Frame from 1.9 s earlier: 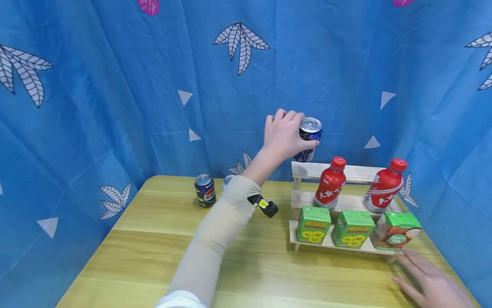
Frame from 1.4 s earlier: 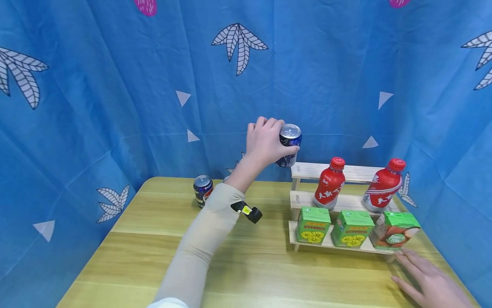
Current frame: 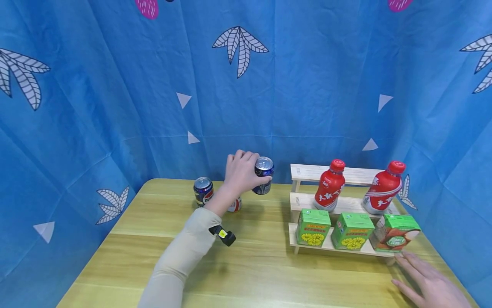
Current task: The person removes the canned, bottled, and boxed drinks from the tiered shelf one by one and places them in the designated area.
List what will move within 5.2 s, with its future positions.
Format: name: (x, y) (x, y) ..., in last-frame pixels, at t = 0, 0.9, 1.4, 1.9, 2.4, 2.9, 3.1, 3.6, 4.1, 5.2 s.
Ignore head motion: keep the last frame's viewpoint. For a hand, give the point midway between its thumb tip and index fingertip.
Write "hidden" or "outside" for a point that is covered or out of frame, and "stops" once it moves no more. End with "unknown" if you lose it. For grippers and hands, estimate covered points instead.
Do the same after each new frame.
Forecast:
dark blue drink can: (263, 175) (262, 190) (262, 195) (262, 198) (261, 198) (265, 198) stops
left hand: (267, 167) (265, 182) (265, 188) (265, 189) (265, 189) (269, 181) (275, 179) (297, 177) (317, 175) (333, 180)

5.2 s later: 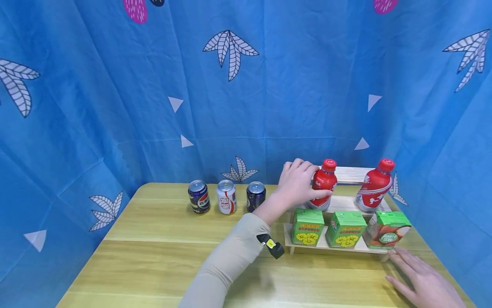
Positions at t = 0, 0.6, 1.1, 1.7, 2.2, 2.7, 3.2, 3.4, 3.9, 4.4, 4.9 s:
small red drink bottle: (323, 186) (320, 184) (311, 181) (294, 177) (281, 177) (262, 181) (238, 187) (228, 189) (212, 197) (204, 203) (206, 208)
left hand: (326, 180) (322, 178) (313, 174) (296, 170) (283, 171) (264, 175) (241, 181) (231, 183) (216, 190) (207, 196) (208, 200)

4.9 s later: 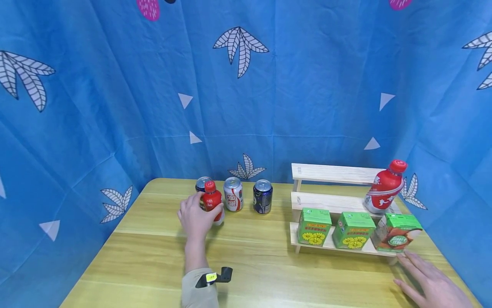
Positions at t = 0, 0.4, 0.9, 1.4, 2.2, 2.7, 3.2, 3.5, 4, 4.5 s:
left hand: (215, 197) (216, 200) (217, 201) (216, 201) (212, 191) (224, 182) (250, 176) (265, 175) (298, 177) (330, 179)

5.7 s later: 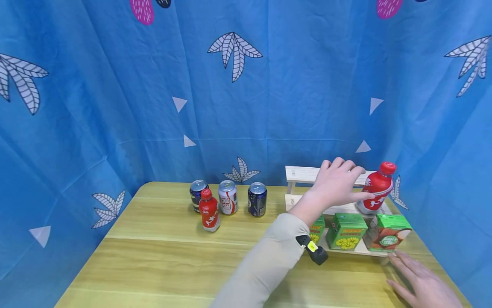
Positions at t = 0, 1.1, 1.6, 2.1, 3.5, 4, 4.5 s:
red bottle with white swoosh: (377, 189) (377, 189) (377, 189) (377, 187) (352, 173) (335, 169) (316, 169)
left hand: (369, 184) (379, 185) (380, 186) (381, 186) (354, 172) (338, 166) (318, 164)

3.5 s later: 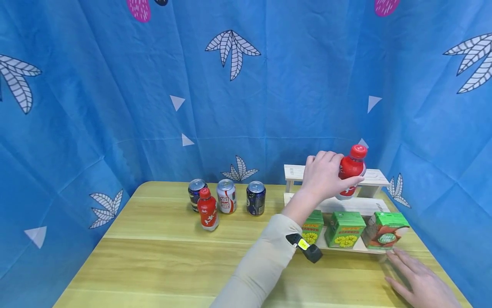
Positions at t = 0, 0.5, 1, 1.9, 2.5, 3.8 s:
red bottle with white swoosh: (351, 172) (333, 168) (314, 167) (283, 177) (265, 188) (244, 206)
left hand: (352, 170) (336, 165) (317, 162) (287, 172) (268, 182) (248, 200)

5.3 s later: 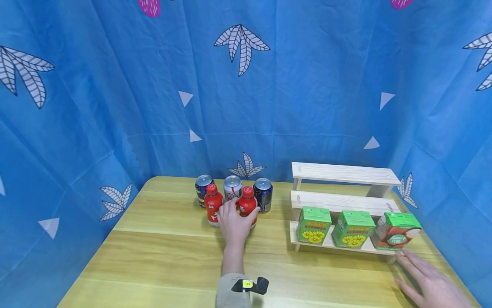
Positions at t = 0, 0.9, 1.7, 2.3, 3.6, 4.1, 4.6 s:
left hand: (251, 202) (251, 190) (275, 181) (301, 191) (314, 220) (314, 222) (316, 224)

